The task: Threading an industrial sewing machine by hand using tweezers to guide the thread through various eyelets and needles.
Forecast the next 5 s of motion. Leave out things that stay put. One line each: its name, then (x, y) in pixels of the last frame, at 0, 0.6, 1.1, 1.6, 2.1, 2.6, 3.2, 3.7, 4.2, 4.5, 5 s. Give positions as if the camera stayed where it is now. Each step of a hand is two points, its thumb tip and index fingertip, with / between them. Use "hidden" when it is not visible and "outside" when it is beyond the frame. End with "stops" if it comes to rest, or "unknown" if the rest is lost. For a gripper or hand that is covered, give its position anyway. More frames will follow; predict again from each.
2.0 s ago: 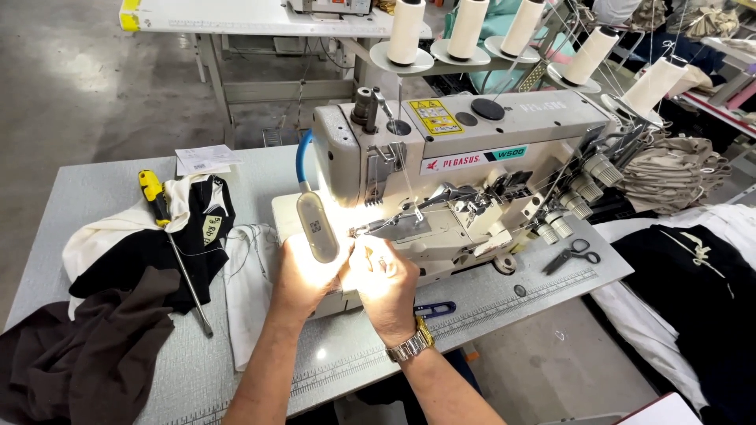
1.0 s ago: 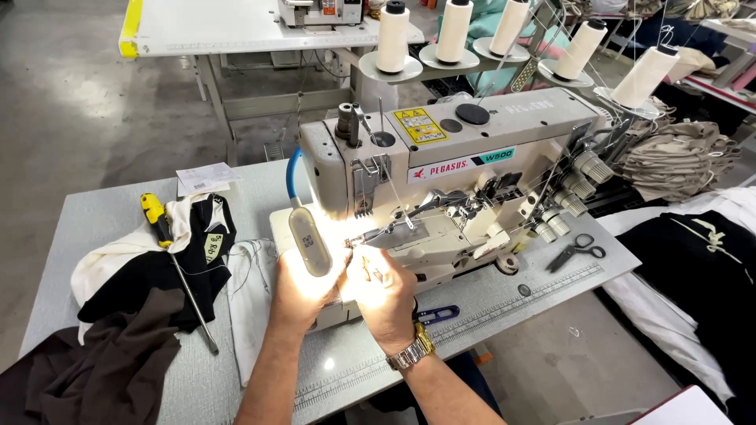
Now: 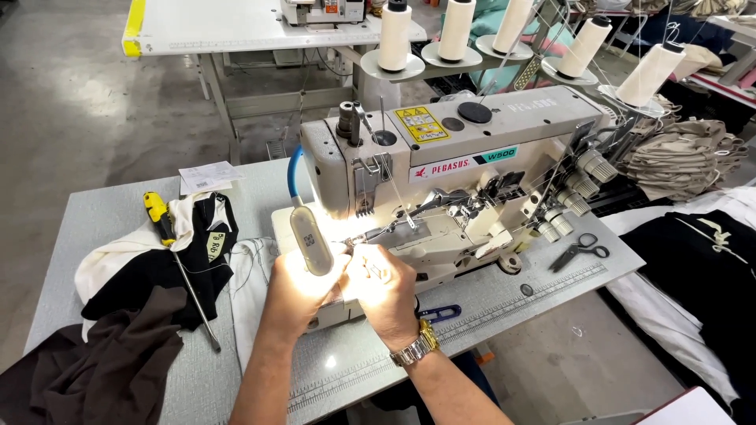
metal tweezers: (366, 268) (410, 278) (410, 287) (399, 296) (384, 269) (378, 269) (374, 271) (368, 264) stops
left hand: (351, 272)/(352, 263) (350, 253)/(345, 245) (357, 250)/(345, 254) (361, 253)/(349, 256) (357, 254)/(348, 252) (361, 249)/(351, 248) (356, 258)/(351, 260) (352, 256)/(348, 256) (353, 255)/(348, 253) (350, 256)/(344, 255) (328, 273)/(344, 263)
right hand: (347, 260)/(350, 257) (371, 270)/(390, 290) (381, 281)/(395, 295) (365, 290)/(377, 294) (365, 256)/(367, 252) (359, 256)/(358, 253) (354, 255)/(355, 255) (341, 264)/(354, 259) (355, 260)/(358, 250) (361, 256)/(358, 248) (356, 262)/(358, 247)

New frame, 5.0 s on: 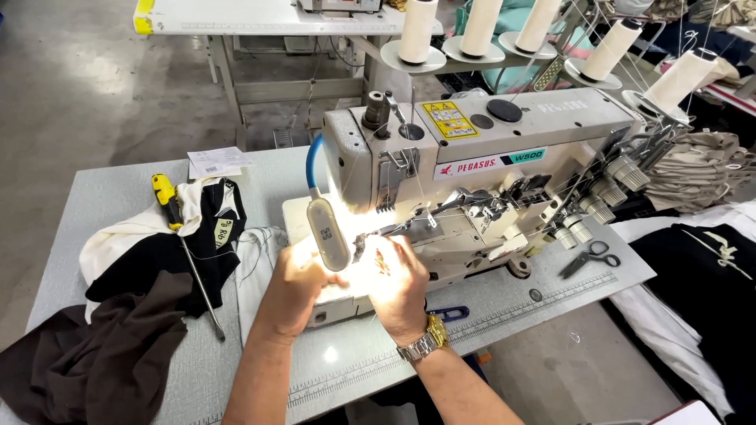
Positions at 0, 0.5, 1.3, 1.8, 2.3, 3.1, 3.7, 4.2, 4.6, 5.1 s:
metal tweezers: (380, 260) (384, 267) (385, 265) (382, 263) (381, 262) (381, 262) (380, 265) (379, 259) (380, 260) (418, 252)
left hand: (339, 267)/(356, 257) (328, 250)/(335, 259) (354, 258)/(351, 243) (357, 256)/(352, 242) (356, 258)/(351, 245) (357, 258)/(353, 244) (355, 261)/(353, 247) (349, 256)/(346, 244) (357, 261)/(352, 244) (355, 258)/(353, 242)
right hand: (366, 257)/(370, 242) (368, 257)/(368, 243) (374, 250)/(367, 245) (375, 253)/(369, 246) (371, 254)/(370, 244) (370, 252)/(369, 245) (371, 256)/(368, 250) (373, 254)/(371, 244) (376, 254)/(372, 245) (379, 256)/(378, 258)

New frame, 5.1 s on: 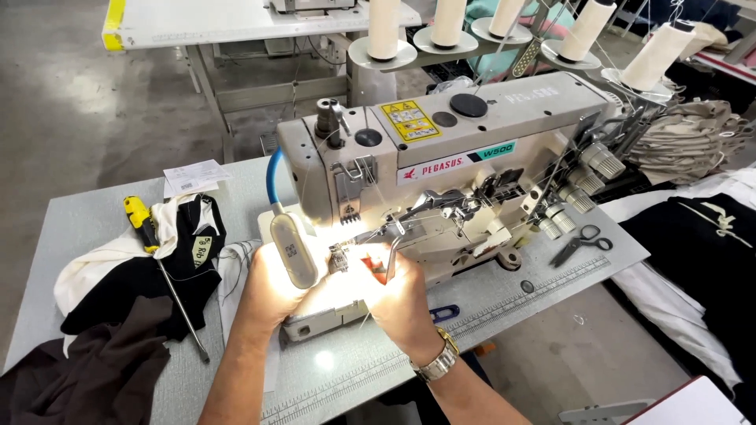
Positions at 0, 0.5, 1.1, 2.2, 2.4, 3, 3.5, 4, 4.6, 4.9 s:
metal tweezers: (391, 257) (386, 249) (397, 249) (400, 242) (400, 241) (398, 243) (398, 247) (398, 248) (397, 260) (377, 274)
left hand: (328, 268)/(325, 252) (324, 266)/(324, 263) (336, 254)/(324, 247) (326, 266)/(318, 243) (322, 265)/(315, 239) (316, 265)/(304, 232) (295, 247)/(299, 250) (296, 231)/(296, 229) (301, 264)/(313, 257) (319, 261)/(329, 262)
right hand: (351, 265)/(350, 267) (363, 267)/(361, 272) (367, 261)/(356, 260) (364, 254)/(357, 254) (362, 254)/(356, 253) (360, 256)/(354, 251) (357, 255)/(351, 252) (356, 253)/(350, 253) (351, 261)/(350, 259) (345, 268)/(341, 254)

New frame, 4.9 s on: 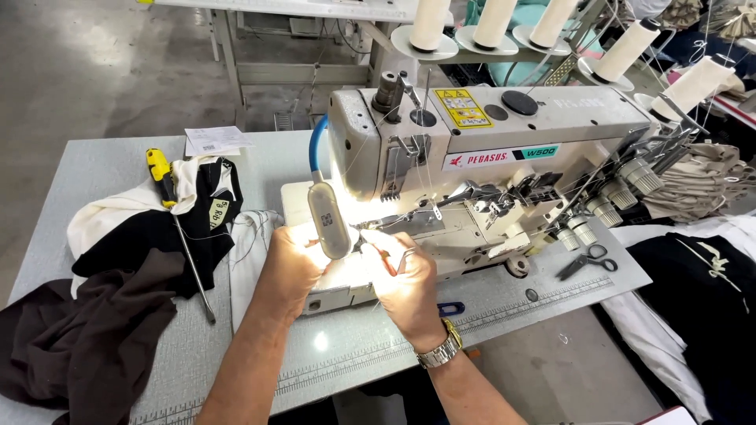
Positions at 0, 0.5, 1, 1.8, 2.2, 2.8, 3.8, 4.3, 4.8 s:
metal tweezers: (399, 260) (399, 250) (404, 252) (406, 253) (410, 254) (410, 249) (408, 255) (411, 245) (404, 256)
left hand: (347, 239)/(357, 240) (361, 252)/(360, 230) (330, 235)/(335, 240) (339, 234)/(338, 237) (321, 226)/(322, 228) (310, 210)/(309, 207) (357, 245)/(352, 244) (359, 251)/(345, 242) (368, 236)/(358, 225)
right hand: (368, 250)/(366, 236) (362, 243)/(365, 233) (368, 239)/(371, 232) (372, 240)/(372, 233) (375, 243)/(375, 239) (371, 246)/(372, 236) (380, 250)/(369, 239) (372, 251)/(361, 244) (385, 258)/(374, 258)

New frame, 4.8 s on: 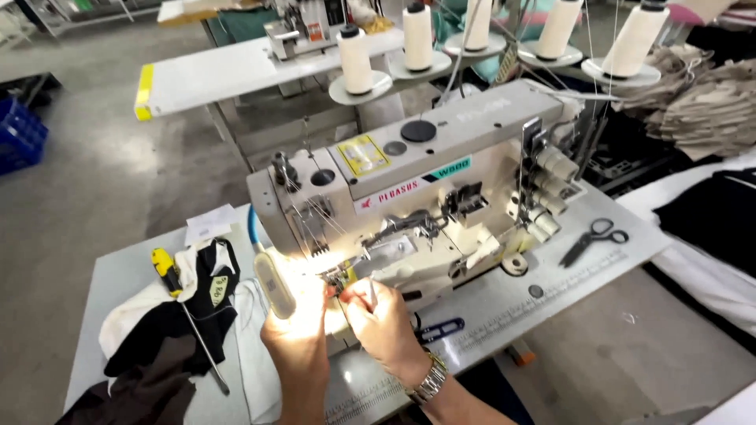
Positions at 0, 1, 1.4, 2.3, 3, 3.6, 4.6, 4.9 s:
metal tweezers: (371, 294) (375, 298) (340, 312) (356, 299) (367, 294) (357, 297) (359, 294) (376, 285)
left hand: (325, 287)/(316, 279) (322, 291)/(319, 280) (324, 298)/(320, 290) (323, 286)/(307, 274) (332, 284)/(327, 284) (335, 283)/(330, 288) (331, 285)/(324, 277) (329, 286)/(322, 277)
right hand: (353, 300)/(343, 303) (345, 300)/(352, 316) (311, 307)/(304, 281) (352, 293)/(346, 291) (356, 295)/(355, 304) (349, 295)/(345, 292) (340, 293)/(337, 285) (354, 289)/(352, 283)

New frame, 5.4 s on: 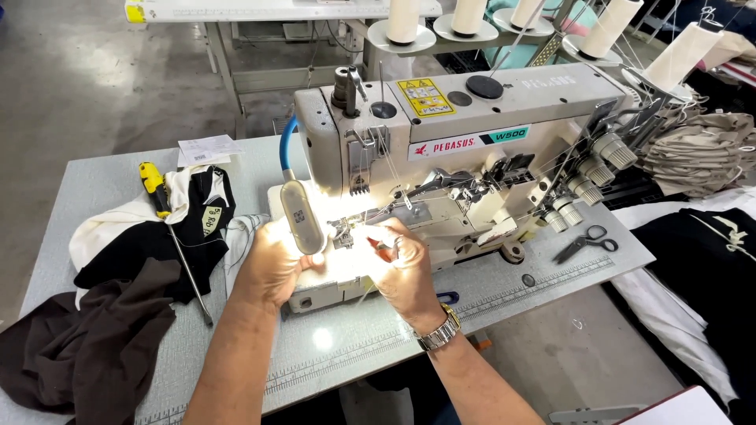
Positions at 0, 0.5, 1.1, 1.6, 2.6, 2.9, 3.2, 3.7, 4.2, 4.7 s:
metal tweezers: (392, 248) (377, 245) (382, 241) (386, 245) (406, 246) (370, 251) (378, 255) (393, 240) (380, 245) (377, 243)
left hand: (329, 246)/(330, 224) (334, 233)/(330, 222) (334, 235)/(325, 212) (336, 253)/(333, 245) (325, 246)/(335, 218) (324, 251)/(332, 224) (321, 251)/(334, 231) (341, 248)/(342, 251) (330, 232)/(328, 240) (342, 231)/(334, 232)
right hand: (358, 243)/(354, 233) (354, 252)/(348, 253) (352, 246)/(344, 246) (360, 253)/(354, 254) (370, 254)/(366, 252) (356, 250)/(349, 248) (360, 260)/(351, 259) (363, 246)/(355, 254) stops

